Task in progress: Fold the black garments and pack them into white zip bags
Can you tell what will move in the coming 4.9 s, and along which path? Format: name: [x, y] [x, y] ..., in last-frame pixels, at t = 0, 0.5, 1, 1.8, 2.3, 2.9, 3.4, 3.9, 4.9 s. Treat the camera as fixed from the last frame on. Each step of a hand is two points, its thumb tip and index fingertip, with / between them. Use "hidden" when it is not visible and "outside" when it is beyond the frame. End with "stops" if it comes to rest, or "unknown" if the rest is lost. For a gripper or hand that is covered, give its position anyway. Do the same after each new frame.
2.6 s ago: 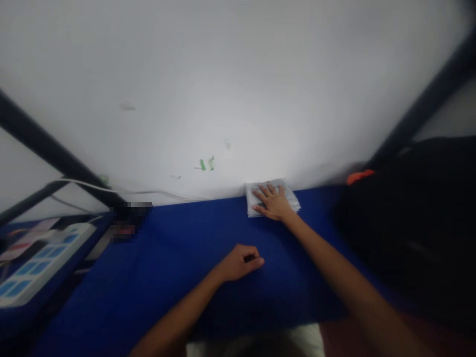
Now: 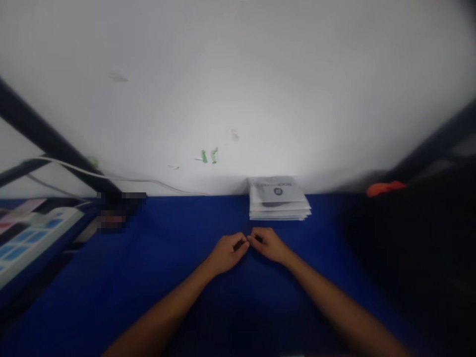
white ROCKBROS zip bag: [277, 190] [277, 190] [277, 194] [240, 290] [235, 281] [218, 252] [235, 277] [253, 219] [215, 208]
left hand: [249, 243]/[246, 250] [249, 245]/[248, 251] [243, 236]/[240, 242] [237, 230]/[232, 242] [232, 228]/[232, 235] [209, 212]/[209, 219] [229, 225]/[230, 230] [237, 241]/[235, 240] [198, 211]/[192, 212]
right hand: [248, 237]/[254, 244] [273, 207]/[267, 213] [283, 209]/[283, 218] [245, 252]/[246, 258] [243, 242]/[249, 252] [246, 241]/[245, 241] [239, 278]/[236, 272] [259, 228]/[259, 220] [250, 266]/[243, 256]

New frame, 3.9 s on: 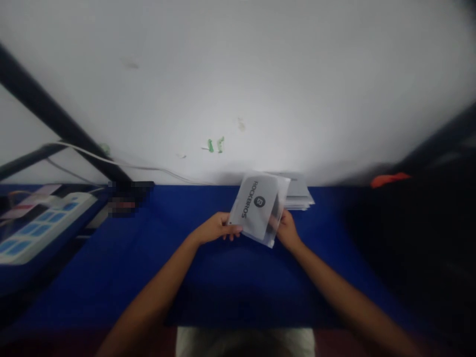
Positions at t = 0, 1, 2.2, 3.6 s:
white ROCKBROS zip bag: [258, 206] [221, 197] [230, 195] [230, 195]
black garment: hidden [248, 251] [259, 242] [261, 240]
left hand: [242, 225]/[240, 226] [204, 199]/[199, 200] [254, 240]/[257, 238] [227, 222]/[225, 219]
right hand: [264, 214]/[263, 208] [255, 248]/[247, 240] [263, 209]/[256, 221] [293, 220]/[295, 218]

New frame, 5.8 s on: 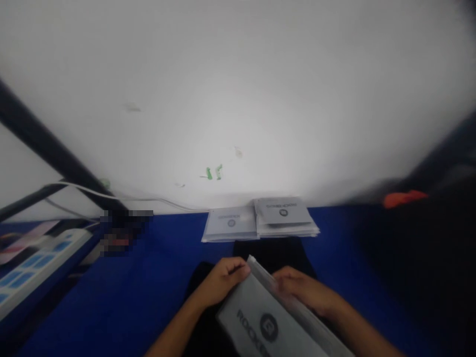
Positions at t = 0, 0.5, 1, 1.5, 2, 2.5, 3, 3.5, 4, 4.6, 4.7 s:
white ROCKBROS zip bag: [271, 322] [268, 329] [234, 306] [258, 328] [267, 268] [245, 231] [224, 226] [230, 219] [227, 222] stops
black garment: hidden hidden hidden hidden hidden [274, 266] [274, 288] [272, 289] [280, 296] [287, 308] [279, 311]
left hand: [251, 268]/[245, 281] [260, 275]/[252, 289] [217, 245]/[214, 256] [242, 260]/[239, 272] [223, 254]/[245, 265] [216, 236]/[218, 236] [203, 233]/[199, 238] [215, 227]/[207, 222] [265, 284]/[260, 275] [283, 286]/[283, 278] [252, 283]/[253, 277]
right hand: [271, 286]/[271, 290] [262, 270]/[269, 284] [278, 300]/[286, 309] [270, 309]/[262, 299] [280, 269]/[272, 262] [284, 251]/[279, 238] [284, 303]/[272, 291] [285, 305]/[272, 292] [301, 269]/[292, 260] [308, 310]/[301, 273] [311, 307]/[303, 273]

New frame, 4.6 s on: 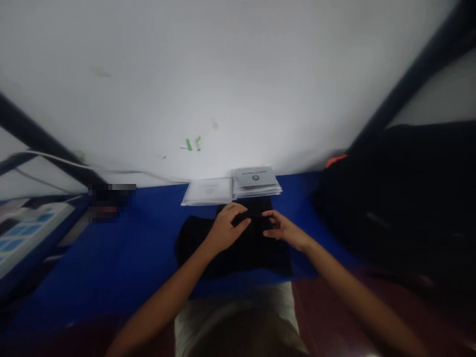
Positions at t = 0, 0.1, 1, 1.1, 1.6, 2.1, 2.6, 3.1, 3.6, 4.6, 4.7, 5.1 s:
white ROCKBROS zip bag: [255, 178] [255, 178] [255, 178] [255, 178] [255, 178] [255, 178] [255, 178] [257, 178] [247, 249] [234, 259] [229, 253] [209, 231]
black garment: [251, 234] [245, 236] [241, 236] [241, 235] [241, 236] stops
left hand: [247, 219]/[247, 215] [225, 219]/[226, 216] [220, 210]/[222, 212] [219, 205]/[219, 208] [218, 230]/[218, 227] [212, 250]/[214, 242] [236, 232]/[239, 223] [233, 222]/[234, 210] [218, 200]/[225, 208] [231, 218]/[230, 225] [224, 211]/[222, 219] [201, 197]/[197, 206]
right hand: [264, 234]/[263, 216] [267, 232]/[264, 215] [273, 209]/[271, 209] [272, 204]/[273, 208] [267, 224]/[265, 208] [279, 234]/[288, 231] [256, 197]/[252, 200] [264, 186]/[264, 187] [251, 217]/[253, 224] [234, 217]/[241, 227] [234, 219]/[241, 228] [245, 229]/[251, 236]

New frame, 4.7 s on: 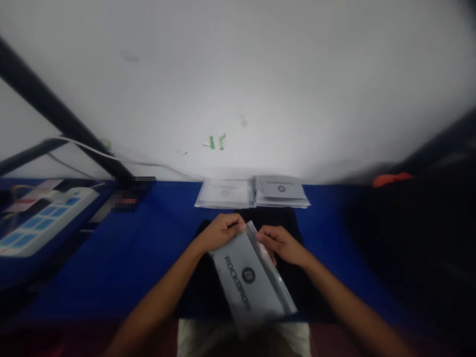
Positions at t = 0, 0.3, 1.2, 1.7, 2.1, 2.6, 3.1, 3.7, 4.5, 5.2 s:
white ROCKBROS zip bag: [250, 280] [228, 247] [263, 240] [261, 207] [252, 202] [224, 190] [228, 192] stops
black garment: hidden hidden hidden [288, 216] [272, 228] [264, 242] [264, 244] [276, 259] [263, 247] [262, 255]
left hand: [245, 224]/[241, 232] [221, 204]/[215, 212] [235, 210]/[239, 214] [240, 218]/[235, 221] [239, 213]/[237, 211] [206, 189]/[202, 188] [260, 220]/[257, 211] [298, 257]/[286, 239] [197, 243]/[199, 231] [239, 213]/[236, 209]
right hand: [257, 236]/[263, 246] [269, 251]/[274, 258] [273, 235]/[267, 231] [281, 212]/[278, 202] [278, 215]/[275, 204] [272, 237]/[266, 223] [275, 233]/[267, 223] [298, 237]/[293, 232] [306, 259]/[302, 234] [294, 212]/[291, 208]

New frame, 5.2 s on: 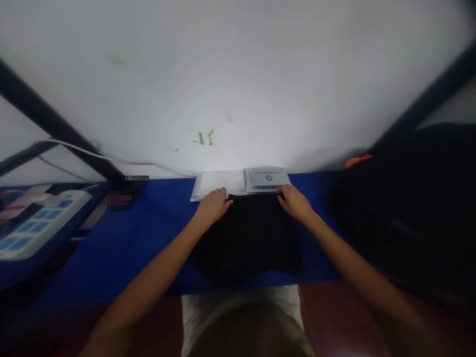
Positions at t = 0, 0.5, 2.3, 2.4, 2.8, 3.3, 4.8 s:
white ROCKBROS zip bag: [269, 178] [269, 178] [269, 191] [266, 202] [254, 262] [237, 244] [248, 203]
left hand: [231, 201]/[228, 198] [225, 222]/[226, 219] [229, 220]/[232, 209] [226, 208]/[227, 197] [247, 215]/[242, 221] [227, 200]/[225, 210] [234, 219]/[234, 214]
right hand: [280, 197]/[277, 194] [282, 216]/[274, 205] [285, 188]/[284, 189] unknown

